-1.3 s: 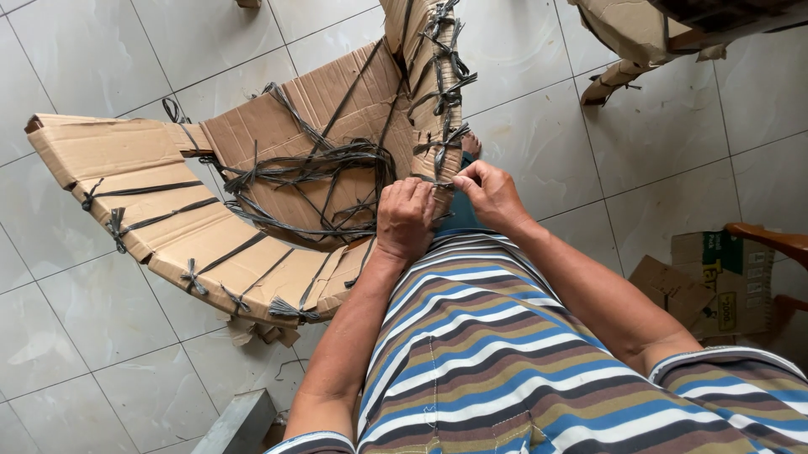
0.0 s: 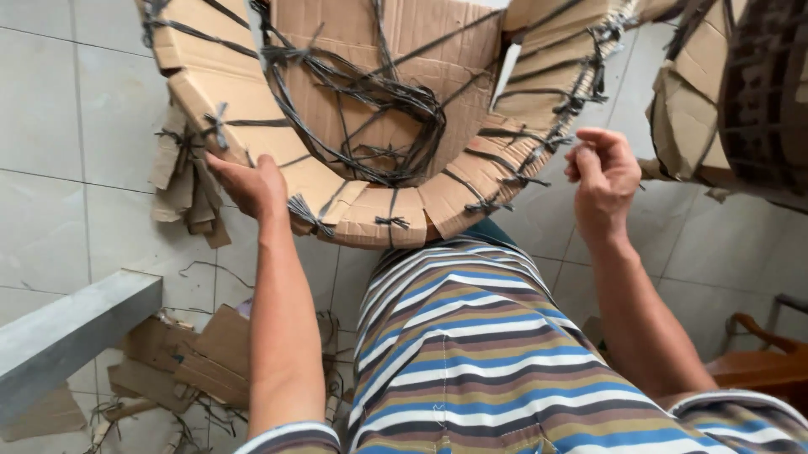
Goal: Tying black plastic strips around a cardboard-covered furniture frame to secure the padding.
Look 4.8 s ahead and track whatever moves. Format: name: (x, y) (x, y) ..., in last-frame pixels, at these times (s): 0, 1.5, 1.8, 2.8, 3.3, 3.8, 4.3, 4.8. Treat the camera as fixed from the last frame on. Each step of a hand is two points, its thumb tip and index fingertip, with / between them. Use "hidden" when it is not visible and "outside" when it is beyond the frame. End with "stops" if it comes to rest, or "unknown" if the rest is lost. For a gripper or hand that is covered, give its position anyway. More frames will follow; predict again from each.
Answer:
black plastic strip: hidden (411, 103) (389, 62) (388, 131) (322, 224) (345, 193) (339, 151) (355, 105)
left hand: (263, 164)/(206, 153) (265, 169)/(209, 166) (266, 166)/(213, 161) (260, 253)/(264, 242) (231, 180)/(266, 177) (209, 153)/(215, 141) (153, 162)/(174, 155) (157, 145)/(171, 164)
right hand: (582, 149)/(581, 135) (421, 111)/(423, 113) (399, 72)/(393, 85) (400, 153)/(391, 141) (370, 243)/(363, 238) (455, 212)/(448, 211) (500, 132)/(494, 149) (498, 98)/(491, 112)

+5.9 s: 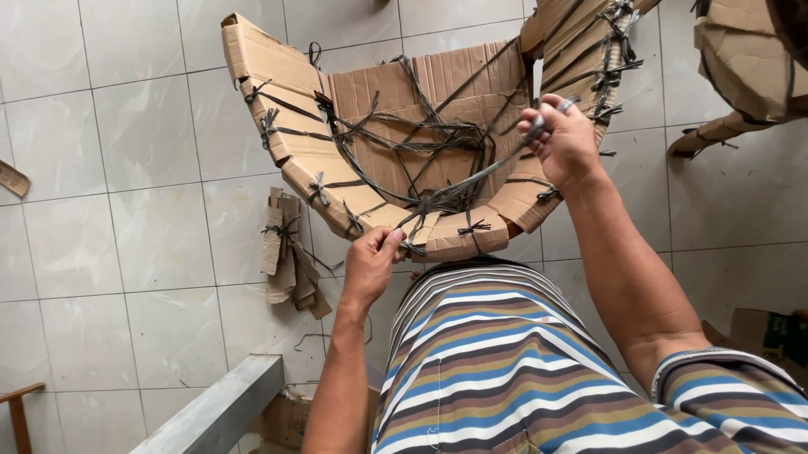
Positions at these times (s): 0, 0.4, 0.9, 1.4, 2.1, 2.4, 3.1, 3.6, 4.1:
black plastic strip: (480, 177) (438, 216) (407, 223) (300, 220) (393, 123) (384, 145) (395, 181) (363, 165) (323, 148)
left hand: (398, 231)/(407, 238) (417, 242)/(423, 248) (362, 228)/(369, 240) (240, 218)/(253, 233) (250, 238)/(260, 237) (287, 222)/(297, 222) (332, 190)/(334, 191) (318, 180)/(325, 186) (250, 168)/(259, 169)
right hand: (545, 103)/(548, 97) (453, 206)/(436, 171) (426, 220)/(425, 219) (331, 221)/(329, 221) (389, 128)/(392, 124) (377, 151)/(377, 149) (357, 166)/(355, 170) (352, 161)/(354, 167) (347, 148)/(353, 159)

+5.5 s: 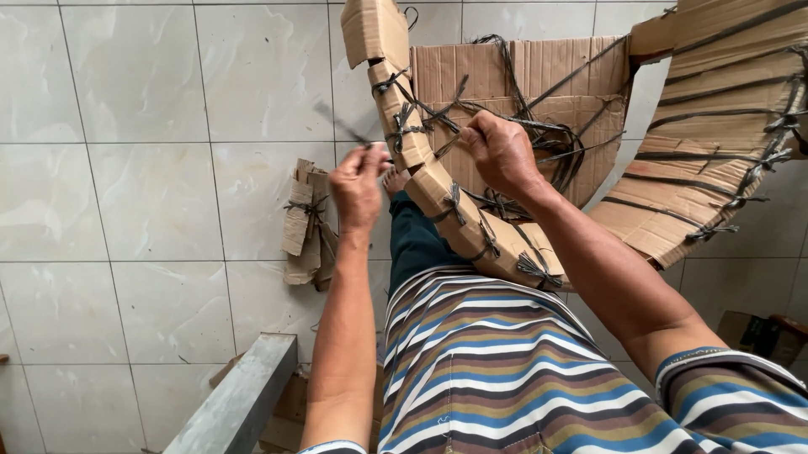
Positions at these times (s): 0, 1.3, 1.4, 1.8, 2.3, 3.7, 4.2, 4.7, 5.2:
black plastic strip: (442, 149) (417, 147) (415, 147) (404, 149) (399, 159) (426, 150) (422, 142) (409, 137) (402, 136)
left hand: (378, 143)/(383, 144) (407, 126)/(409, 156) (408, 123)/(413, 157) (392, 120)/(407, 147) (393, 168)/(387, 142) (396, 143)/(407, 151) (427, 150)/(420, 140) (419, 142)/(418, 151) (399, 137)/(393, 133)
right hand: (463, 131)/(466, 135) (418, 155)/(415, 139) (413, 150)/(411, 131) (415, 152)/(411, 151) (406, 156)/(408, 159) (463, 141)/(462, 149) (426, 142)/(430, 140) (417, 132)/(411, 135) (412, 148)/(413, 142)

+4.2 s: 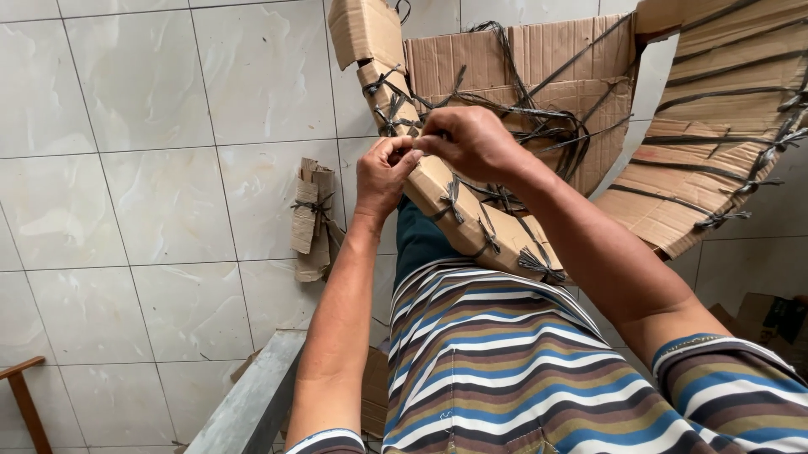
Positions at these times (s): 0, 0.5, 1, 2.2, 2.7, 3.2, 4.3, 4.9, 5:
black plastic strip: (414, 143) (402, 137) (396, 136) (398, 140) (401, 144) (401, 152) (415, 154) stops
left hand: (421, 150)/(413, 140) (412, 142)/(411, 151) (392, 137)/(386, 133) (394, 156)/(387, 126) (401, 157)/(395, 147) (393, 156)/(390, 162) (474, 156)/(467, 147) stops
right hand: (417, 143)/(421, 140) (410, 131)/(404, 134) (406, 148)/(406, 141) (408, 153)/(408, 150) (404, 147)/(402, 152) (404, 146)/(408, 145) (537, 175)/(535, 180) (502, 215)/(504, 218) (503, 215)/(507, 220)

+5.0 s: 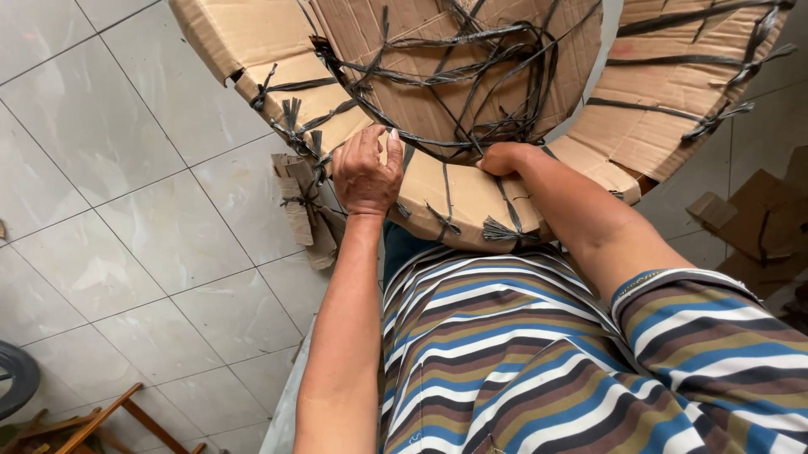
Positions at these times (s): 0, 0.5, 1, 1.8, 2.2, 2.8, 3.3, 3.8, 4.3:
black plastic strip: hidden (464, 139) (449, 135) (479, 175) (445, 181) (501, 185) (500, 189) (432, 231) (487, 129)
left hand: (392, 134)/(384, 133) (384, 129)/(381, 126) (381, 137)/(379, 133) (438, 142)/(474, 155) (330, 138)/(356, 134) (427, 231)/(437, 250) (435, 253)/(438, 257) (384, 235)/(392, 258) (331, 224)/(344, 236)
right hand: (478, 163)/(486, 165) (468, 133)/(467, 134) (445, 133)/(447, 136) (484, 164)/(472, 148) (509, 198)/(504, 217) (615, 68)/(595, 80) (527, 130)/(548, 72) (445, 230)/(446, 234) (490, 136)/(490, 140)

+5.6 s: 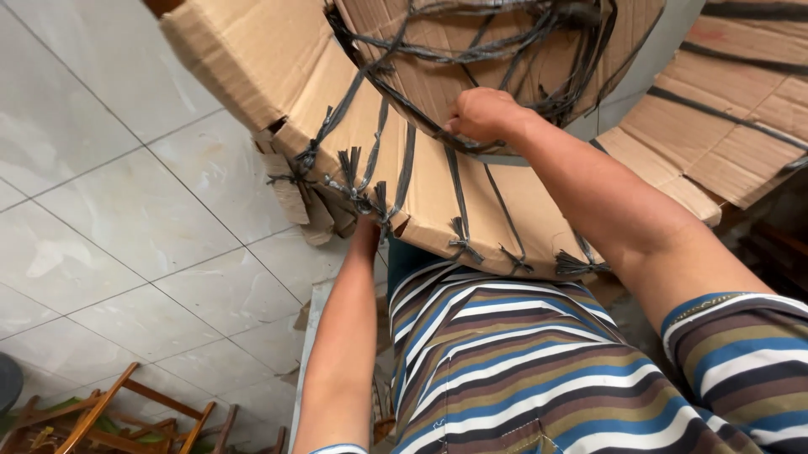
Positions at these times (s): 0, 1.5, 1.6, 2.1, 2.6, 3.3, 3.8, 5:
black plastic strip: (452, 134) (450, 283) (441, 275) (429, 248) (451, 257) (459, 265) (451, 236) (428, 257)
left hand: (371, 217)/(370, 226) (455, 297)/(453, 300) (448, 284)/(448, 287) (429, 259)/(427, 248) (450, 266)/(454, 265) (459, 271)/(461, 280) (421, 250)/(428, 258) (414, 256)/(422, 250)
right hand: (447, 128)/(454, 131) (443, 287)/(425, 267) (425, 282)/(417, 271) (429, 263)/(431, 260) (480, 274)/(471, 260) (462, 267)/(455, 250) (485, 211)/(491, 205) (438, 252)/(441, 238)

